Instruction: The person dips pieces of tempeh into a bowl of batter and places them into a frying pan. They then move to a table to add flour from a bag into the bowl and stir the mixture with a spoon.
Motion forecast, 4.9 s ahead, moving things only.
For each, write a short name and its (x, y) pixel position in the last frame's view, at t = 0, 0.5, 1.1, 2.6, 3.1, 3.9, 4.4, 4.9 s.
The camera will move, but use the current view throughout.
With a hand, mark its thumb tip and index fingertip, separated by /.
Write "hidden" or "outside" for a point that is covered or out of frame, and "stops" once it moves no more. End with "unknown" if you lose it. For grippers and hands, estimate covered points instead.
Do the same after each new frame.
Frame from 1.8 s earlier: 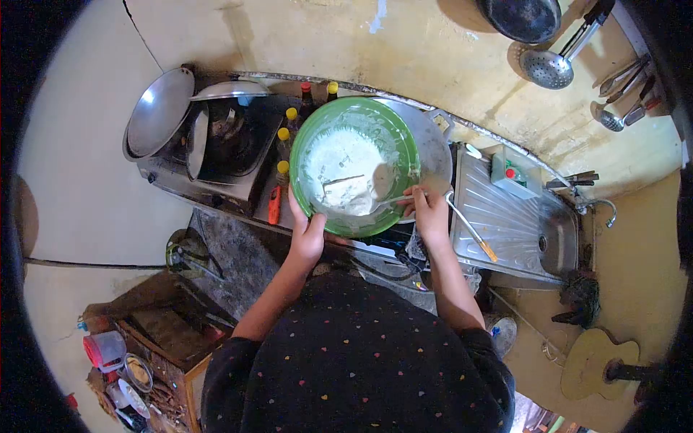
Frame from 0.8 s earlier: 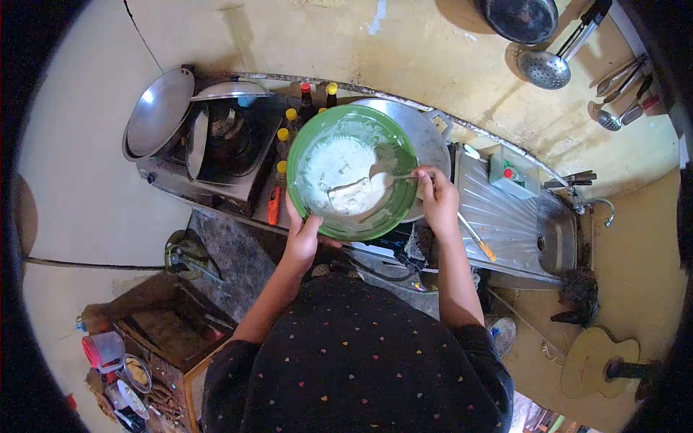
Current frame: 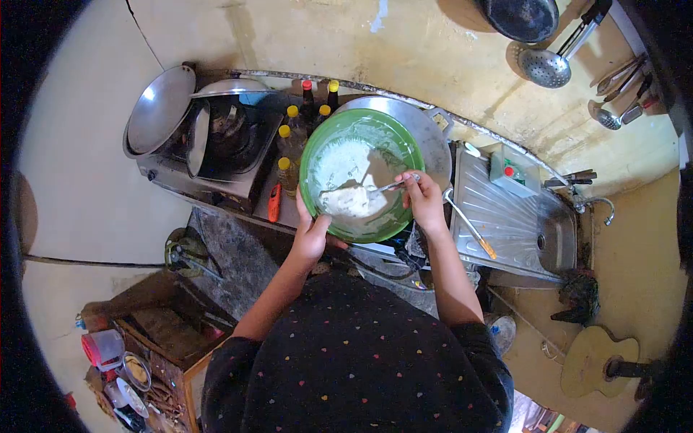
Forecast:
green plastic mixing bowl: (362, 175) (362, 176) (354, 168) (333, 163) (336, 163) (318, 164) (318, 165) (270, 163)
metal spoon: (386, 188) (382, 192) (380, 196) (344, 199) (359, 197) (365, 200) (383, 164) (400, 147)
batter-coated tempeh slice: (345, 200) (342, 199) (339, 197) (317, 206) (317, 206) (332, 205) (355, 162) (374, 142)
left hand: (328, 214)/(300, 184) (330, 214)/(303, 182) (322, 209)/(295, 177) (308, 206)/(280, 174) (307, 207)/(279, 179) (295, 208)/(267, 184) (293, 212)/(264, 187) (258, 210)/(230, 199)
right hand: (407, 174)/(399, 178) (405, 179)/(395, 183) (410, 191)/(398, 193) (375, 189)/(367, 193) (391, 183)/(384, 188) (393, 190)/(384, 193) (414, 161)/(403, 162) (427, 144)/(417, 145)

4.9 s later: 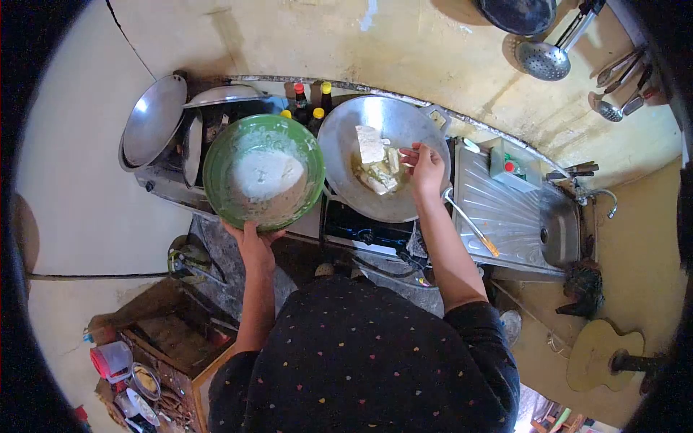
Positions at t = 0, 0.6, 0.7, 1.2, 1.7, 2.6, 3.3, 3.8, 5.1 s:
green plastic mixing bowl: (263, 173) (248, 176) (246, 176) (252, 171) (260, 170) (306, 240) (277, 432) outside outside
metal spoon: (396, 149) hidden hidden hidden (375, 123) (346, 299) outside outside outside
left hand: (254, 221)/(226, 211) (241, 224)/(214, 218) (239, 222)/(213, 218) (241, 216)/(216, 211) (248, 216)/(222, 209) (271, 285)/(257, 253) outside/(248, 427) outside outside
right hand: (423, 145)/(413, 146) (379, 132)/(383, 136) (371, 128)/(377, 130) (367, 134)/(369, 134) (415, 129)/(407, 131) (389, 308)/(383, 294) outside outside outside

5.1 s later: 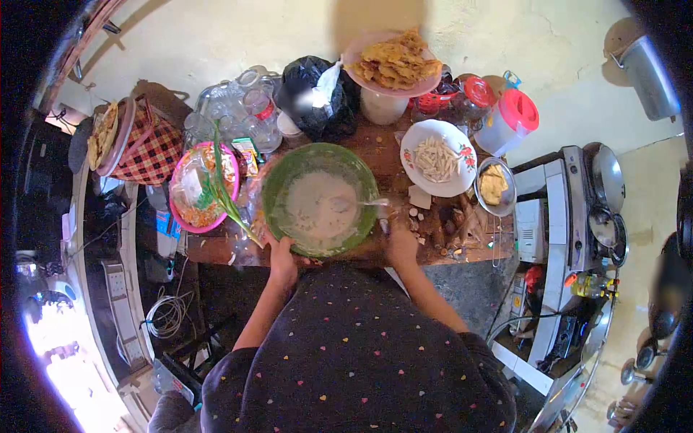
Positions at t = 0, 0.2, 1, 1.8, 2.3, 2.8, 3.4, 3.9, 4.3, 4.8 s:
green plastic mixing bowl: (319, 200) (337, 209) (351, 213) stops
small knotted bag of white flour: (325, 87) (325, 87) (325, 87) (319, 90) (307, 83) (322, 95) (368, 132) (369, 131) (368, 114) (368, 114)
left hand: (291, 238)/(274, 223) (299, 236)/(286, 218) (295, 220)/(296, 209) (268, 229)/(271, 216) (279, 220)/(284, 208) (279, 223)/(283, 209) (288, 223)/(292, 210) (291, 225)/(295, 213) (288, 185)/(290, 177) (314, 100)/(318, 96)
right hand: (385, 234)/(392, 222) (405, 222)/(414, 214) (361, 161)/(364, 154) (324, 73)/(323, 80) (313, 83)/(309, 82) (344, 79)/(334, 80) (387, 123)/(381, 124) (386, 119)/(388, 116) (353, 132)/(362, 119) (345, 128)/(350, 126)

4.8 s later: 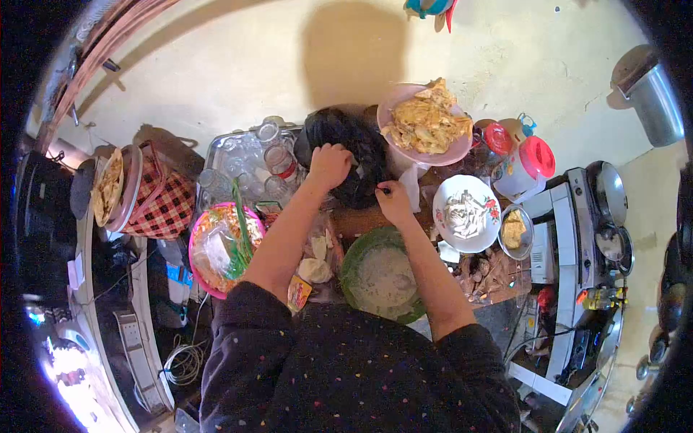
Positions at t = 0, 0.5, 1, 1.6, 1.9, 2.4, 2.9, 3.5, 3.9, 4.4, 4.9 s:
left hand: (345, 162)/(348, 157) (345, 169)/(342, 162) (340, 160)/(339, 156) (286, 120)/(289, 117) (288, 131)/(289, 129) (344, 179)/(344, 172) (343, 188)/(345, 182) (347, 201)/(352, 190) (351, 202)/(358, 191) (352, 209)/(359, 199) (349, 207)/(354, 192)
right hand: (377, 191)/(381, 187) (382, 194)/(388, 190) (365, 206)/(375, 187) (329, 210)/(333, 184) (320, 225)/(322, 202) (342, 227)/(343, 208) (364, 212)/(367, 189) (365, 198)/(364, 188) (385, 200)/(386, 193) (387, 207)/(388, 200) (381, 207)/(382, 200)

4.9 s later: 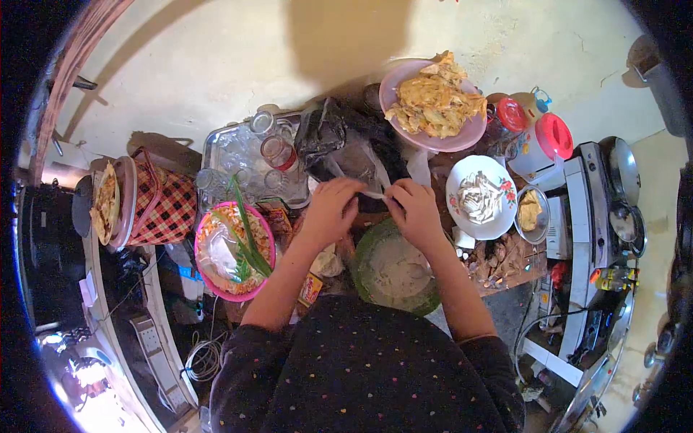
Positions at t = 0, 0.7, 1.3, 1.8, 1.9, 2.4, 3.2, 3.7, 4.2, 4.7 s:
left hand: (355, 202)/(360, 186) (331, 143)/(327, 131) (338, 125)/(339, 123) (347, 177)/(355, 167) (351, 191)/(360, 179) (349, 250)/(353, 234) (361, 275)/(361, 257) (339, 156)/(340, 140) (335, 153)/(339, 144) (341, 175)/(343, 167)
right hand: (390, 202)/(391, 194) (375, 189)/(377, 188) (389, 207)/(391, 205) (395, 206)/(396, 203) (395, 204)/(398, 198) (457, 252)/(460, 245) (451, 256)/(450, 249) (374, 202)/(375, 188) (390, 198)/(382, 196) (372, 179)/(377, 176)

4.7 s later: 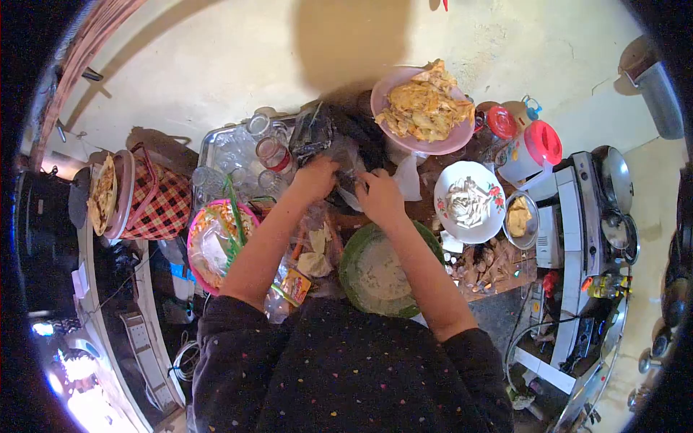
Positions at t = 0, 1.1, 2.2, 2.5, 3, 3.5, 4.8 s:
black plastic bag: (338, 153) (338, 153) (338, 153) (343, 156) (350, 161) (365, 161) (365, 161)
translucent plastic bag: (345, 170) (356, 182) (355, 177) (358, 169) stops
left hand: (332, 177)/(334, 169) (356, 161)/(353, 156) (348, 151)/(347, 147) (339, 148)/(339, 140) (350, 158)/(344, 138) (379, 189)/(376, 172) (420, 232)/(419, 214)
right hand: (361, 180)/(366, 178) (383, 192)/(389, 183) (443, 246)/(443, 238) (445, 263)/(448, 253) (469, 263)/(472, 254) (518, 207)/(519, 200) (509, 180)/(509, 178)

